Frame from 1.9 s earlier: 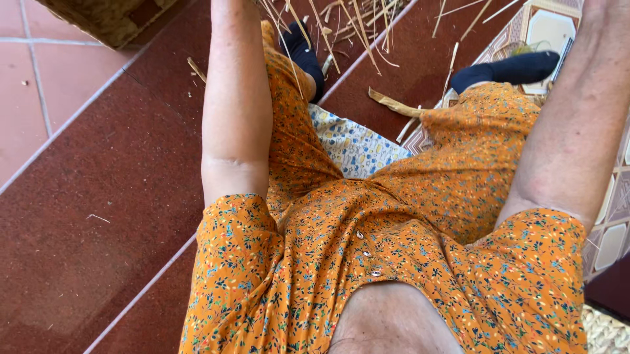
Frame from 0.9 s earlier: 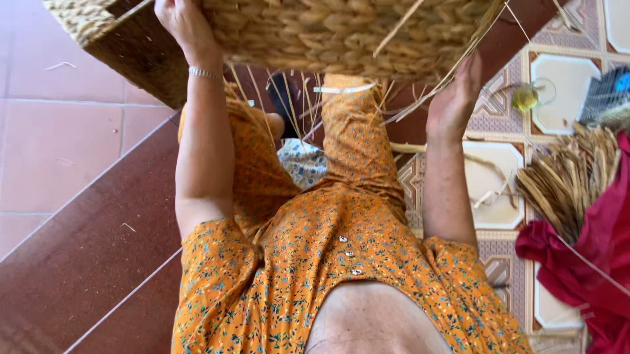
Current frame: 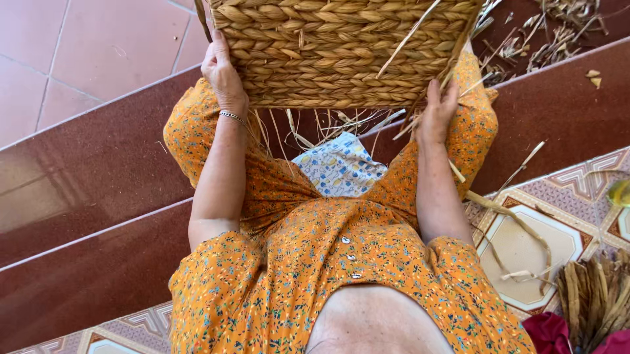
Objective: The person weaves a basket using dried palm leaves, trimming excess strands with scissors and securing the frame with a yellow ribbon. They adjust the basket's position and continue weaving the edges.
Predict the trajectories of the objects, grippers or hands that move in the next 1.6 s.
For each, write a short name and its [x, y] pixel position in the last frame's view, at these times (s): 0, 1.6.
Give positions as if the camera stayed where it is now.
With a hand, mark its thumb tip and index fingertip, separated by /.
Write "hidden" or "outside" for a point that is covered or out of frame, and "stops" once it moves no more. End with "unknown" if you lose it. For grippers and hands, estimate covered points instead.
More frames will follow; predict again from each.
woven palm-leaf basket with yellow-taped frame: [340, 51] [275, 31]
left hand: [212, 30]/[233, 41] [171, 67]/[184, 44]
right hand: [435, 77]/[445, 66] [527, 260]/[525, 264]

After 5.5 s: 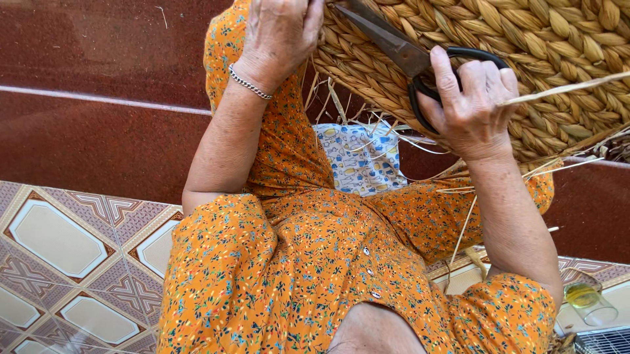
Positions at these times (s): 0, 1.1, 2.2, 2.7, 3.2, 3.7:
woven palm-leaf basket with yellow-taped frame: [482, 64] [475, 65] [485, 69] [423, 31] outside outside
large black-handled scissors: [415, 64] [456, 94] [486, 135] [511, 163] outside outside
left hand: outside/[312, 4] outside/[304, 1] outside outside [516, 37]/outside [546, 70]/[616, 48]
right hand: [427, 93]/[440, 55] [448, 125]/[478, 97] [474, 156]/[509, 136] [491, 179]/[532, 170] [596, 142]/outside outside

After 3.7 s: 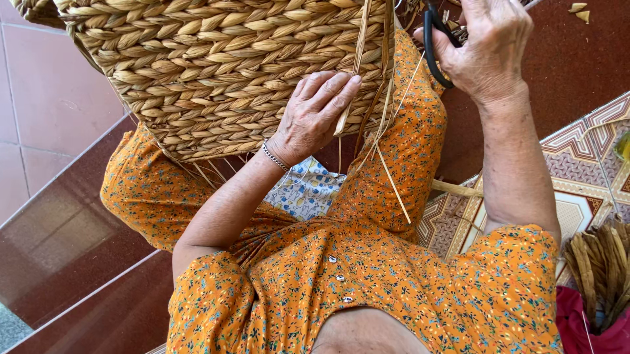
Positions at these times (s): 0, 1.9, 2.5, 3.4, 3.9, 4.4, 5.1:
woven palm-leaf basket with yellow-taped frame: [231, 71] [250, 87] [254, 89] [254, 92] [292, 95] [307, 72] [330, 37]
large black-handled scissors: [435, 25] [456, 129] [451, 123] [421, 129] [520, 130] [495, 198] [495, 198]
left hand: [346, 106]/[358, 77] [366, 77]/[381, 55] [364, 112]/[366, 104] [356, 98]/[350, 94] [284, 132]/[286, 130] unknown
right hand: [420, 35]/outside [450, 157]/[459, 128] [455, 146]/[464, 119] [427, 150]/[431, 117] [511, 146]/[536, 130] [533, 152]/[545, 141] outside

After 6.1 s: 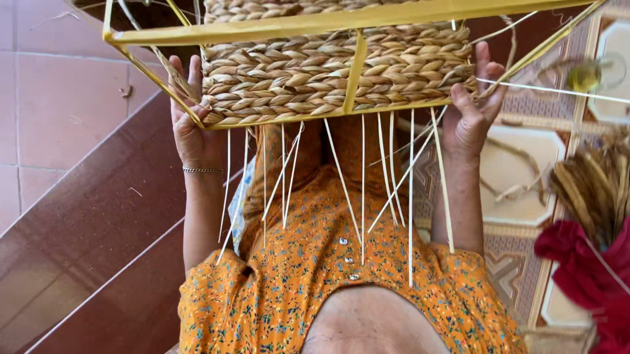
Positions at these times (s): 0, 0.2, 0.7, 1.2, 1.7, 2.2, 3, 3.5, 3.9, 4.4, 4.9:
woven palm-leaf basket with yellow-taped frame: [335, 64] [330, 78] [328, 73] [355, 69] [355, 63] [357, 78] [352, 88] stops
large black-handled scissors: [479, 164] [479, 164] [479, 164] [494, 63] [581, 136] [481, 163] [373, 103] [375, 108] [403, 98] [401, 108] [381, 101]
left hand: [207, 112]/[174, 59] [218, 123]/[186, 75] [216, 122]/[202, 90] [221, 150]/[224, 139] [396, 131]/[399, 121] [309, 103]/[311, 99] [317, 101]/[311, 95] [307, 99]/[305, 97] [331, 97]/[330, 89] [343, 93]/[341, 87] [340, 90]/[336, 86]
right hand: [454, 91]/[489, 69] [434, 106]/[460, 84] [481, 82]/[484, 77] [473, 88]/[489, 65] [520, 155]/[534, 134] [457, 203]/[471, 158] [398, 148]/[399, 108] [398, 149]/[399, 109] [414, 151]/[432, 108] [414, 158]/[427, 115] [398, 149]/[400, 108]

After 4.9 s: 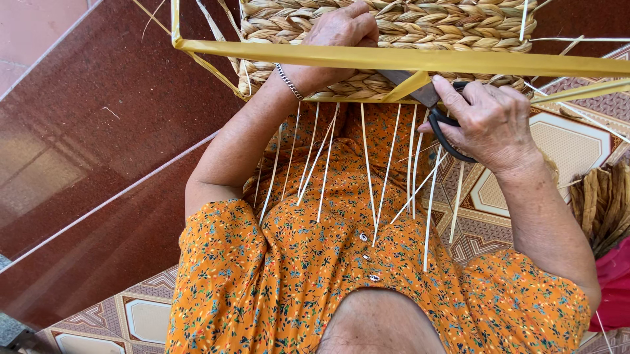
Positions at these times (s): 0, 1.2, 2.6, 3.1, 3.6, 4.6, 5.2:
woven palm-leaf basket with yellow-taped frame: [384, 44] [392, 45] [391, 38] [378, 38] [369, 38] [362, 46] [367, 40]
large black-handled scissors: [425, 92] [444, 96] [461, 50] [453, 39] [442, 34] [447, 69] [446, 62]
left hand: [370, 44]/[367, 39] [349, 23]/[344, 21] [346, 31]/[346, 21] unknown
right hand: [421, 131]/[438, 83] [435, 139]/[458, 86] [437, 92]/[483, 44] [428, 81]/[475, 32] [419, 75]/[461, 27] [497, 69]/[419, 81] [487, 65]/[420, 70]

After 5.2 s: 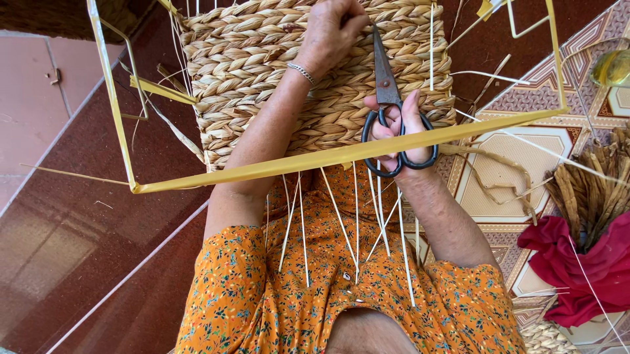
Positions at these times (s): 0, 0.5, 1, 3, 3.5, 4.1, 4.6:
woven palm-leaf basket with yellow-taped frame: [320, 81] [310, 82] [303, 84] [300, 78] stops
large black-handled scissors: [387, 94] [396, 71] [387, 59] [373, 69] [370, 65] [369, 65] [371, 59]
left hand: [363, 17]/[360, 19] outside outside outside outside outside outside
right hand: [421, 93]/[366, 103] [406, 84]/[371, 80] [404, 62]/[364, 64] [401, 68]/[347, 82] [404, 61]/[347, 76] [407, 63]/[347, 75] [398, 60]/[347, 74]

